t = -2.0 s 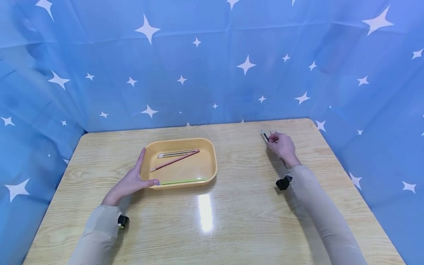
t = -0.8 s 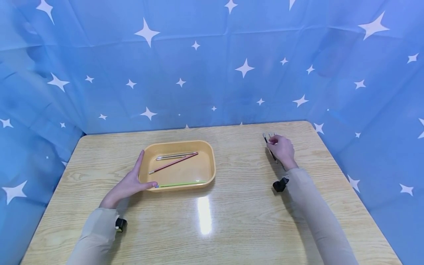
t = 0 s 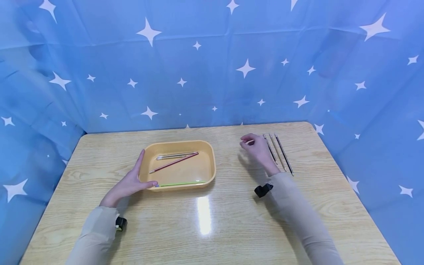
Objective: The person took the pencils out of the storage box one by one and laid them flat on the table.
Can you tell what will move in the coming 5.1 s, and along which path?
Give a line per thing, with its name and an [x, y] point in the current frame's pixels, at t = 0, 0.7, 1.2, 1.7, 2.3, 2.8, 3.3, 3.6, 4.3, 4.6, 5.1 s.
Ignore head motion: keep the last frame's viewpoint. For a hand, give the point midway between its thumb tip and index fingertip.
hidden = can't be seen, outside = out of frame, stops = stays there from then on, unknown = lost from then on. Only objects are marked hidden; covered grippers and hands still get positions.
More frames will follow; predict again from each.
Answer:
red pencil: [174, 163] [174, 163] [174, 163] [173, 163] [178, 167] [176, 158] [214, 138] [252, 148] [265, 152] stops
right hand: [247, 141] [214, 142] [192, 154] [179, 162] [180, 167] [183, 161] [219, 138] [252, 143] [267, 147] [225, 142] [184, 152]

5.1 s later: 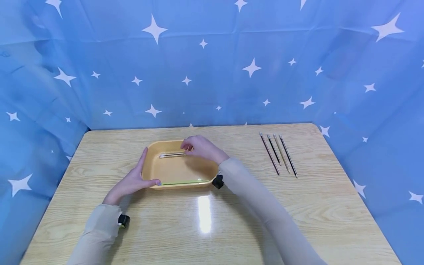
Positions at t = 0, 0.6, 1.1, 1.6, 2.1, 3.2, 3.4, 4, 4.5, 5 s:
short gray-brown pencil: [174, 156] [174, 156] [174, 157] [177, 158] [209, 140] [256, 146] [264, 147] stops
lime green pencil: [184, 183] [184, 183] [184, 183] [184, 183] [184, 183] [184, 183] [184, 183] [184, 183] [184, 182] [187, 163]
right hand: [188, 151] [181, 157] [181, 160] [183, 159] [214, 142] [242, 146] [217, 155] [189, 181] [192, 181] [193, 165]

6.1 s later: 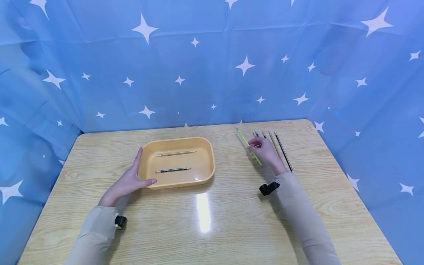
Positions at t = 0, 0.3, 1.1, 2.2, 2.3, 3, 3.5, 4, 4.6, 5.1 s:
short black pencil with white eraser: [173, 170] [173, 170] [173, 170] [173, 170] [173, 170] [174, 158] [208, 140] [246, 147] stops
right hand: [254, 146] [261, 148] [247, 142] [184, 165] [184, 166] [187, 161] [220, 146] [253, 150] [203, 148] [177, 155]

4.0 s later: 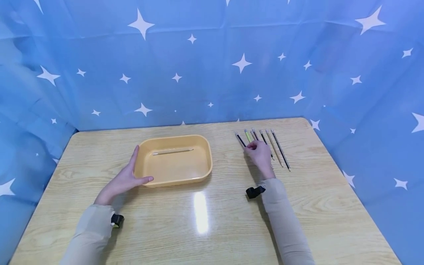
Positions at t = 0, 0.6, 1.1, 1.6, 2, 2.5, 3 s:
light natural wood pencil: [173, 152] [173, 152] [173, 152] [173, 152] [175, 158] [184, 135] [227, 135]
right hand: [251, 148] [200, 145] [174, 153] [176, 155] [182, 157] [193, 138] [232, 136]

